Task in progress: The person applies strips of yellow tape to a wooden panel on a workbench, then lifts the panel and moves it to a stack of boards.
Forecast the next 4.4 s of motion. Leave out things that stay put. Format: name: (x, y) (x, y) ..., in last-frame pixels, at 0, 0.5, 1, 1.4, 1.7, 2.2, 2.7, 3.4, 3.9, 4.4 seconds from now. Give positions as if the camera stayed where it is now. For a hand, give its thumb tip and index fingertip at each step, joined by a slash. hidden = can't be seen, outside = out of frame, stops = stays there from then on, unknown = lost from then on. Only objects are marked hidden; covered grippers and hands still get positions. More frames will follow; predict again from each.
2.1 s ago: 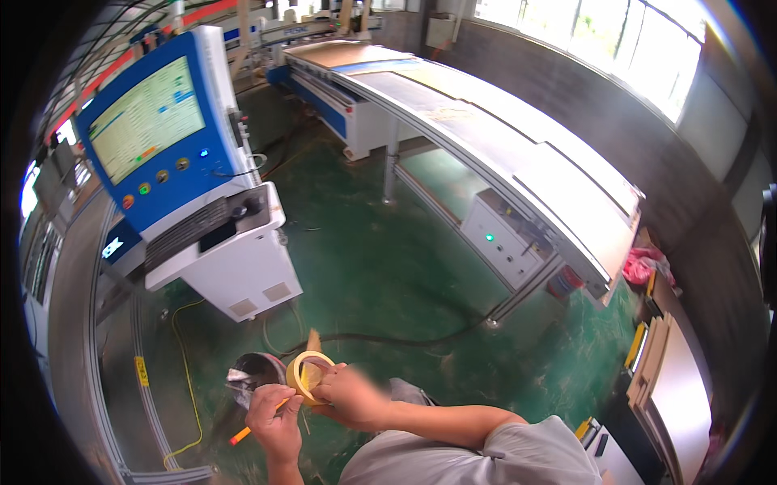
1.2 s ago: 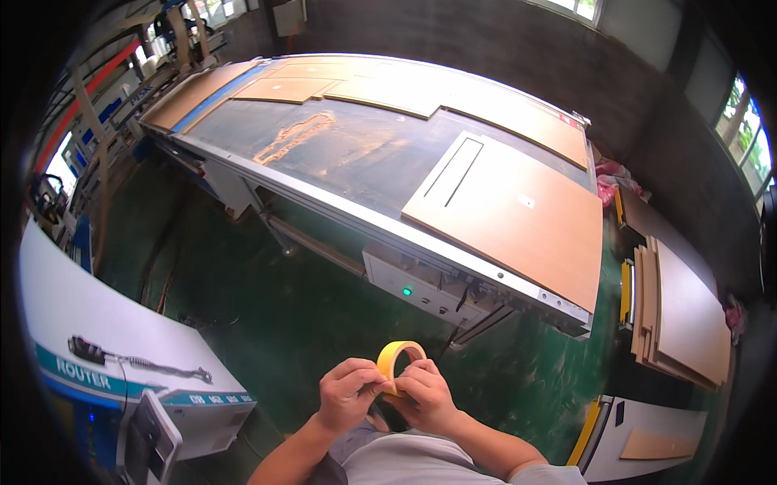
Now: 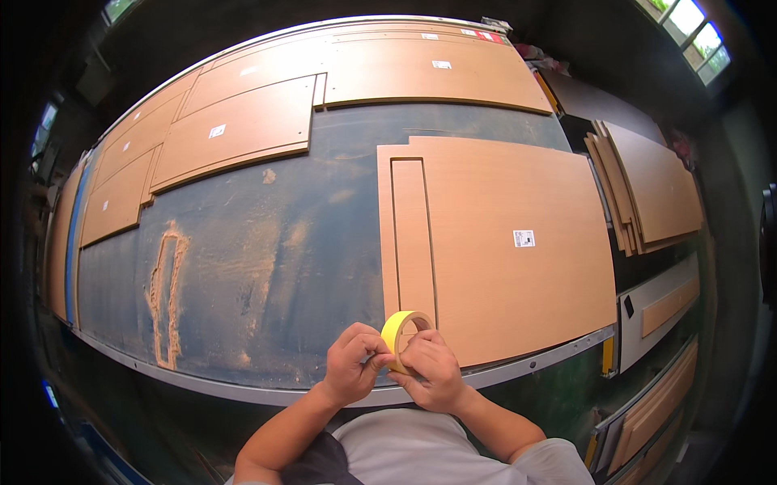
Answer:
yellow tape roll: (407, 339) (412, 278) (406, 287) (411, 286) (389, 305) (384, 310) (386, 346) (440, 389) (437, 346) (433, 346)
left hand: (398, 355)/(382, 352) (404, 295)/(396, 279) (398, 301)/(392, 290) (403, 297)/(399, 288) (382, 295)/(381, 283) (382, 296)/(381, 273) (363, 280)/(365, 267) (421, 163)/(419, 158) (427, 145)/(424, 138) (420, 136)/(422, 119)
right hand: (390, 372)/(403, 365) (386, 311)/(404, 303) (388, 320)/(403, 313) (397, 320)/(417, 319) (381, 323)/(380, 307) (371, 341)/(378, 317) (371, 360)/(391, 312) (429, 402)/(434, 365) (429, 363)/(436, 338) (427, 361)/(432, 340)

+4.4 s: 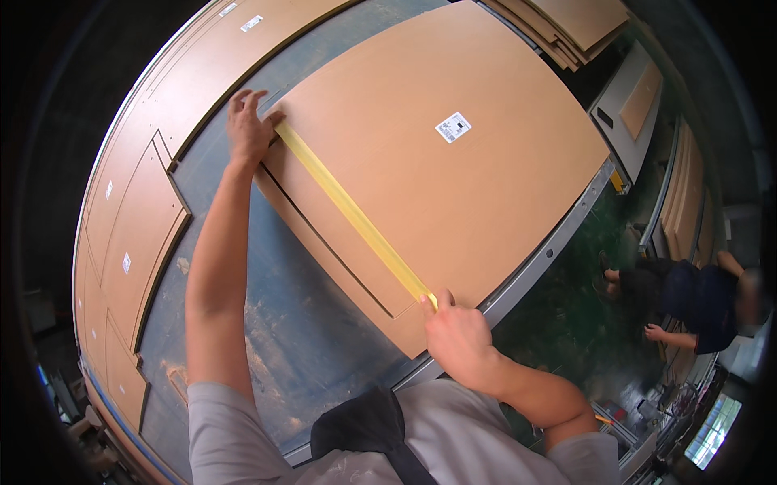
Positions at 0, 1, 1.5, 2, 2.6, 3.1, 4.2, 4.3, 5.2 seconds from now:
yellow tape roll: (435, 304) (451, 294) (479, 315) (427, 332) (412, 314) (419, 341) (417, 334) (410, 326) (405, 328)
left hand: (276, 107)/(265, 91) (432, 327)/(436, 268) (434, 321)/(443, 286) (438, 328)/(447, 297) (408, 305)/(403, 290) (267, 136)/(266, 137) (260, 140)/(256, 140) (262, 141)/(257, 142) (387, 340)/(387, 279)
right hand: (438, 324)/(430, 297) (458, 303)/(462, 313) (436, 299)/(441, 295) (422, 339)/(433, 295) (402, 330)/(415, 274) (417, 363)/(401, 329) (414, 355)/(405, 320) (411, 344)/(404, 314) (390, 333)/(417, 325)

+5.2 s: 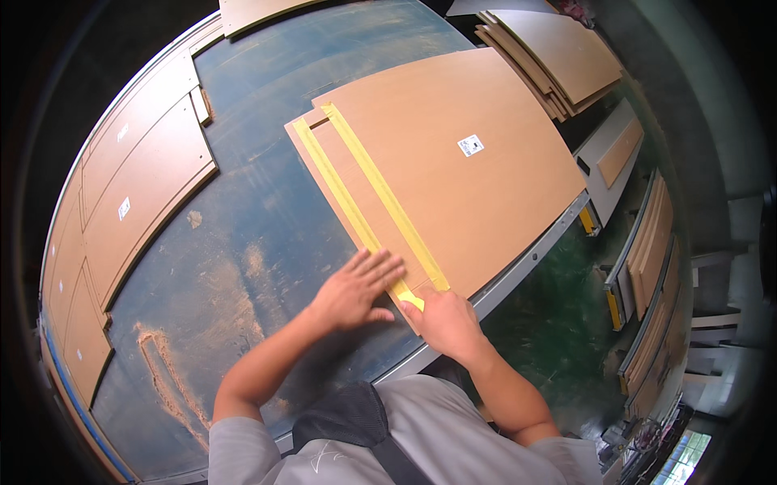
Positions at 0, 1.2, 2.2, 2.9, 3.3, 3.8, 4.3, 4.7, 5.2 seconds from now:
yellow tape roll: (415, 303) (409, 344) (425, 301) (425, 303) (434, 314) (430, 304) (430, 299) (425, 292) (440, 308)
left hand: (396, 316)/(401, 260) (417, 335)/(425, 297) (426, 283)/(416, 280) (335, 142)/(326, 152) (319, 113)/(311, 114) (313, 114)/(300, 106) (314, 139)/(317, 116) (333, 154)/(321, 118) (402, 277)/(392, 222)
right hand: (404, 305)/(425, 303) (402, 351)/(409, 328) (419, 317)/(426, 259) (427, 317)/(418, 278) (430, 335)/(422, 298) (425, 326)/(419, 292) (429, 315)/(423, 289) (424, 314)/(419, 286) (441, 329)/(433, 297)

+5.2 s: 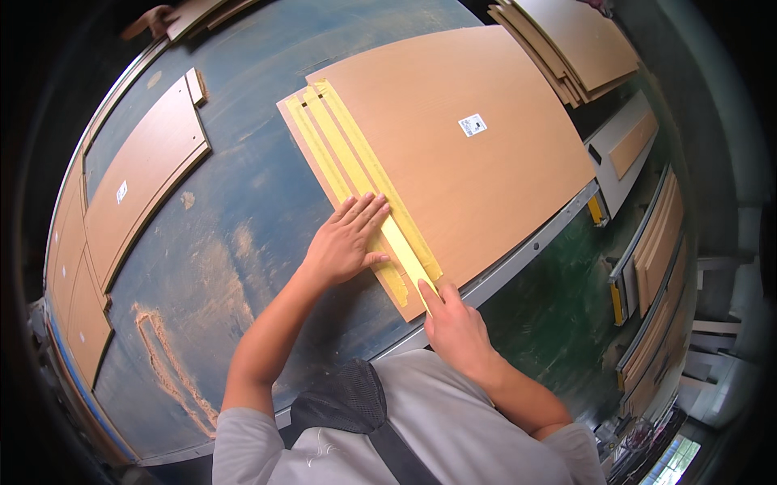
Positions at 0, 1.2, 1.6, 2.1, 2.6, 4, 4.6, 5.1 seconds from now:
yellow tape roll: (431, 295) (396, 325) (439, 309) (408, 274) hidden (448, 330) (460, 329) (452, 305)
left hand: (393, 261)/(385, 203) (425, 315)/(438, 278) (423, 311)/(420, 272) (401, 245)/(392, 242) (331, 112)/(329, 121) (301, 87)/(295, 89) (348, 120)/(339, 122) (326, 85)/(323, 82)
right hand: (430, 318)/(424, 283) (396, 328)/(406, 317) (432, 327)/(453, 265) (409, 299)/(423, 244) (393, 290)/(396, 247) (450, 342)/(443, 314) (460, 344)/(449, 317) (450, 322)/(439, 291)

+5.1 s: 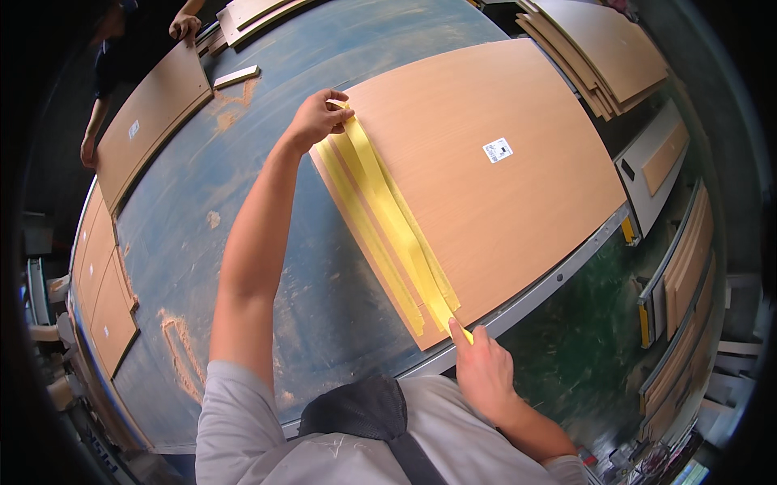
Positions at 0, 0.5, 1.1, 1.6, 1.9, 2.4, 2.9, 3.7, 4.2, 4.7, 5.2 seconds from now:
yellow tape roll: (467, 337) (457, 324) (458, 316) (454, 320) (475, 340) (444, 341) (484, 374) (585, 337) (604, 274) (634, 172) (609, 181)
left hand: (347, 109)/(344, 105) (342, 114)/(340, 112) (352, 132)/(342, 96) (417, 292)/(418, 230) (448, 357)/(454, 299) (448, 326)/(460, 292) (473, 327)/(481, 285) (484, 291)/(462, 252) (489, 296)/(468, 259) (504, 297)/(476, 275) (434, 312)/(395, 326)
right hand: (464, 354)/(456, 323) (456, 341)/(453, 315) (457, 331)/(456, 307) (455, 328)/(465, 317) (460, 323)/(462, 323) (418, 347)/(420, 336) (462, 378)/(457, 356) (585, 343)/(582, 320) (602, 286)/(595, 280) (617, 186)/(621, 167) (597, 194)/(596, 183)

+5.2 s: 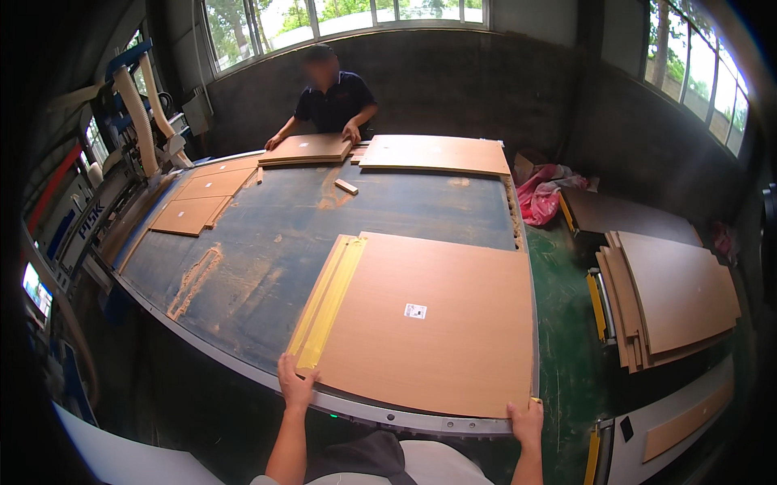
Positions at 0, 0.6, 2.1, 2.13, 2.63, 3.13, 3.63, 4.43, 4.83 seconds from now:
large wooden panel with rectangular groove: (415, 320) (418, 322) (446, 209) (447, 201) (456, 163) (479, 166) (456, 255) (415, 343) (405, 342)
left hand: (317, 375)/(291, 354) (298, 358)/(277, 347) (393, 190)/(368, 168) (394, 177)/(371, 153) (367, 243)/(358, 250) (421, 249)/(435, 251) (395, 321)/(415, 321) (384, 424)/(404, 419) (384, 427)/(401, 422)
right hand: (510, 406)/(522, 400) (524, 392)/(526, 402) (615, 250)/(609, 227) (604, 235)/(600, 215) (578, 155)/(579, 155) (561, 112)/(574, 128) (584, 205)/(577, 217) (518, 264)/(535, 273) (537, 265)/(538, 255)

